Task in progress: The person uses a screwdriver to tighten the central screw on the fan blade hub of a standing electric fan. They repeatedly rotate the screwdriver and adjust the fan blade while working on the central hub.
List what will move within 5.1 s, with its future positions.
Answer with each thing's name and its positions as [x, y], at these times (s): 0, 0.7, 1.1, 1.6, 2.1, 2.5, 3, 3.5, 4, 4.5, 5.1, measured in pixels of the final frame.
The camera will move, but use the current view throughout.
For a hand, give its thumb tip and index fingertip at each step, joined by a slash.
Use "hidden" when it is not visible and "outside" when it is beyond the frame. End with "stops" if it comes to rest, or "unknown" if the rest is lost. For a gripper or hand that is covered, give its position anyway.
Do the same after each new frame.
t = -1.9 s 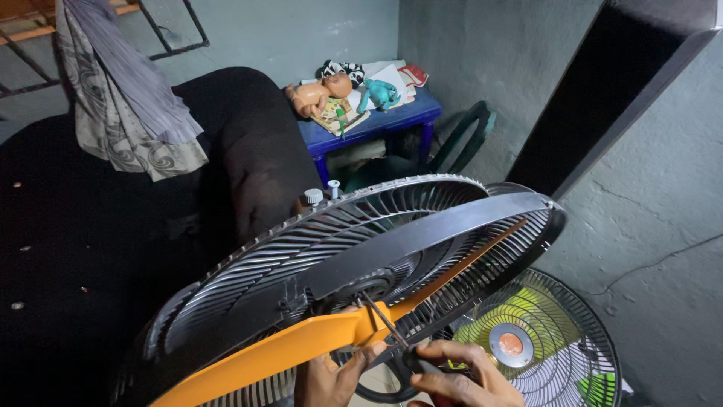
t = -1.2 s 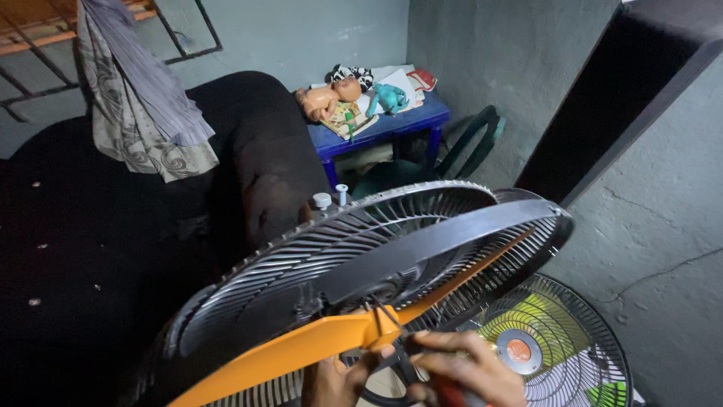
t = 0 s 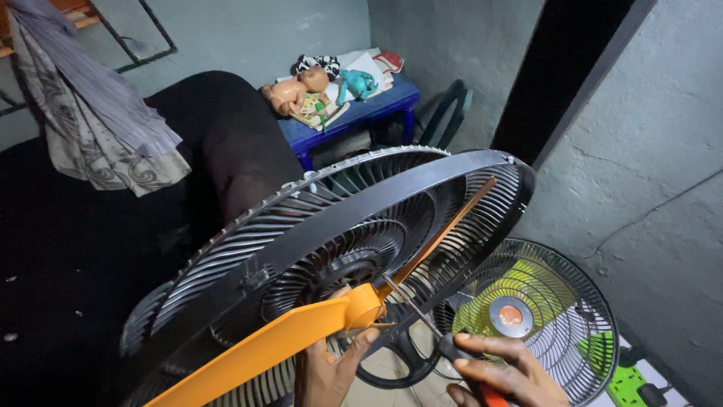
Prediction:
screwdriver with black and red handle: [450, 346] [418, 343] [420, 341] [408, 333] [396, 332] [390, 329] [405, 322] [404, 321] [404, 324] [410, 320] [407, 327]
orange fan blade: [350, 310] [337, 305] [347, 291] [345, 292] [340, 295] [336, 295] [343, 293] [343, 290] [341, 292] [342, 292] [342, 299]
black standing fan with rear grille and rim: [343, 269] [333, 265] [339, 252] stops
left hand: [371, 330]/[345, 294] [356, 339]/[330, 312] [358, 340]/[344, 313] [359, 334]/[332, 313] [360, 334]/[348, 312] [354, 332]/[346, 309] [356, 336]/[357, 317] [361, 331]/[346, 306] [359, 336]/[352, 313] [359, 336]/[352, 313] [355, 337]/[358, 321]
right hand: [452, 378]/[461, 358] [447, 368]/[438, 351] [443, 367]/[444, 352] [410, 362]/[424, 340] [403, 357]/[410, 339] [404, 358]/[399, 337] [428, 342]/[422, 322] [419, 355]/[409, 328] [421, 345]/[421, 319] [418, 351]/[419, 320] [412, 354]/[414, 327]

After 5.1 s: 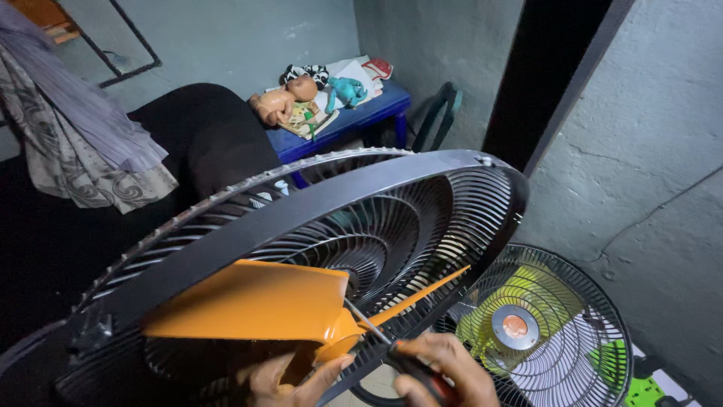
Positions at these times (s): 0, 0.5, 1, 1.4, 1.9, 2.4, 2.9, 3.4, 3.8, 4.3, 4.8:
screwdriver with black and red handle: [398, 353] [393, 352] [404, 343] [406, 343] [397, 345] [402, 345] [421, 348] [423, 361] [415, 356] [389, 349] [381, 361]
orange fan blade: [323, 323] [327, 323] [333, 319] [338, 316] [336, 319] [338, 313] [344, 305] [351, 306] [348, 312] [317, 326] [316, 323]
black standing fan with rear grille and rim: [323, 271] [325, 271] [328, 270] [328, 268] [327, 271] [328, 265] [325, 273] [313, 286] [328, 274] [316, 275] [315, 277]
left hand: [338, 367]/[342, 348] [344, 367]/[334, 342] [350, 365]/[349, 353] [352, 364]/[337, 341] [356, 361]/[336, 343] [358, 363]/[337, 345] [316, 367]/[298, 344] [291, 372]/[285, 347] [353, 384]/[319, 334] [356, 364]/[322, 328] [340, 360]/[342, 349]
right hand: [405, 385]/[406, 353] [400, 378]/[390, 347] [417, 352]/[419, 328] [411, 362]/[412, 328] [403, 366]/[399, 334] [401, 367]/[403, 337] [423, 372]/[422, 336] [430, 392]/[421, 348] [414, 380]/[410, 341] [400, 386]/[390, 360] [388, 368]/[404, 364]

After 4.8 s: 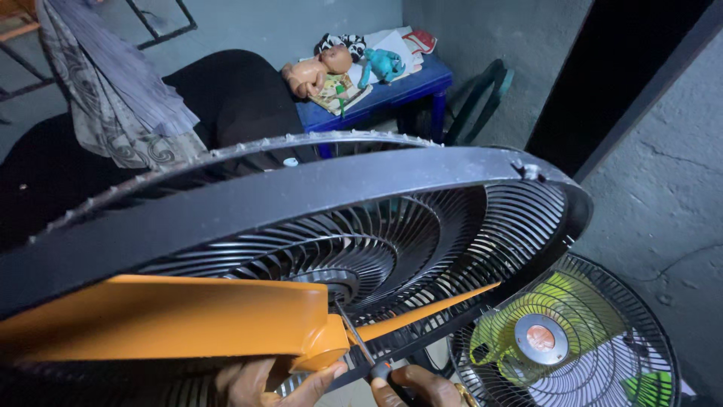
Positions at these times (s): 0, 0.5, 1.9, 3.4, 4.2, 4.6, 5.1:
screwdriver with black and red handle: [378, 369] [367, 370] [379, 365] [422, 380] [407, 357] [393, 356] [393, 347]
orange fan blade: [305, 332] [303, 329] [303, 329] [346, 335] [347, 341] [364, 330] [327, 336]
black standing fan with rear grille and rim: [310, 280] [311, 279] [311, 279] [332, 286] [315, 292] [319, 290] [317, 286]
left hand: [328, 376]/[330, 366] [315, 366]/[316, 363] [316, 372]/[327, 359] [359, 379]/[317, 337] [352, 362]/[330, 333] [338, 352]/[333, 326] [323, 342]/[323, 321]
right hand: [386, 377]/[403, 375] [367, 385]/[379, 381] [375, 381]/[368, 367] outside/[422, 376] [423, 381]/[406, 355] [403, 372]/[391, 350] [408, 373]/[394, 353]

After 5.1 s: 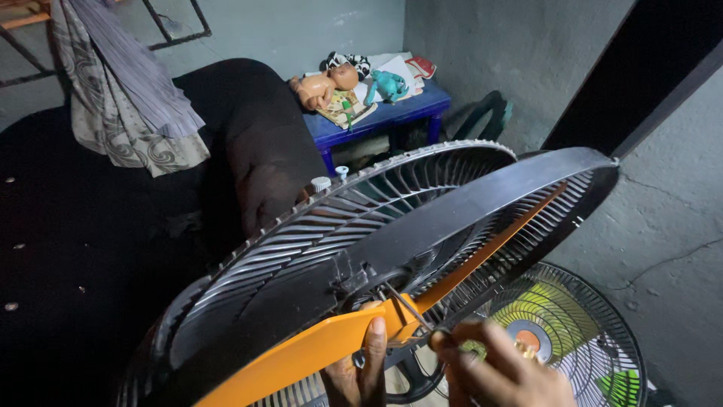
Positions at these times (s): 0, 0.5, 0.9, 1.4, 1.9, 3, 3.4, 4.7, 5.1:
screwdriver with black and red handle: [436, 335] [437, 333] [423, 334] [426, 339] [437, 339] [445, 356] [429, 352] [433, 353] [414, 355]
left hand: [375, 329]/[373, 310] [376, 333]/[373, 319] [371, 328]/[361, 311] [378, 324]/[370, 309] [369, 338]/[373, 328] [386, 338]/[379, 325] [379, 335]/[371, 329] [375, 341]/[362, 328] [376, 337]/[364, 326]
right hand: [451, 357]/[438, 340] [450, 362]/[438, 335] [445, 365]/[434, 338] [467, 370]/[435, 352] [443, 366]/[441, 325] [454, 374]/[445, 354] [441, 370]/[433, 355] [446, 357]/[440, 344] [421, 393]/[422, 359]

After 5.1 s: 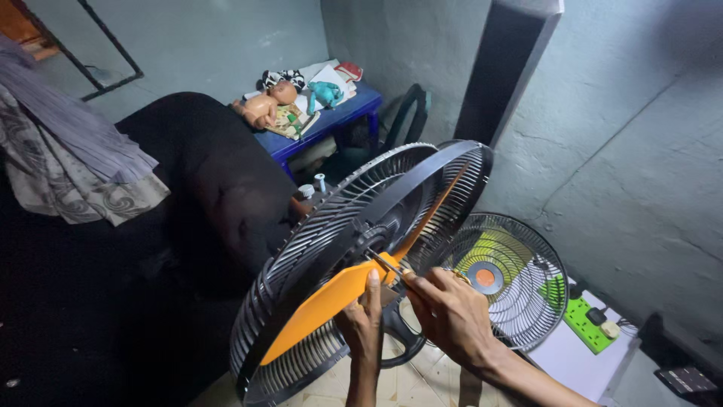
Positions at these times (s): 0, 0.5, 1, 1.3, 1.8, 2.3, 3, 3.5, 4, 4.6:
screwdriver with black and red handle: [401, 274] [412, 276] [414, 275] [400, 272] [415, 277] [410, 277] [410, 280] [395, 281] [394, 282] [393, 272]

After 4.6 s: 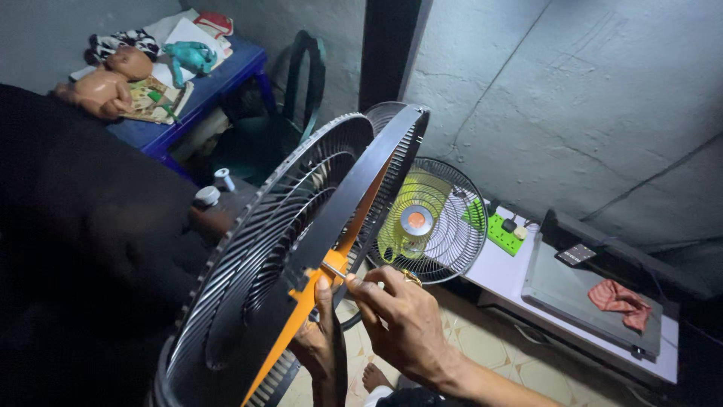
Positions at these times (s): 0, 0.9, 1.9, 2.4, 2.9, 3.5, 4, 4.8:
screwdriver with black and red handle: [348, 280] [357, 281] [357, 290] [354, 287] [351, 297] [348, 301] [355, 280] [360, 285]
right hand: [358, 305]/[352, 288] [357, 296]/[359, 266] [359, 307]/[353, 273] [354, 296]/[357, 279] [348, 310]/[350, 287] [359, 313]/[350, 288] [364, 293]/[357, 269] [369, 298]/[364, 276]

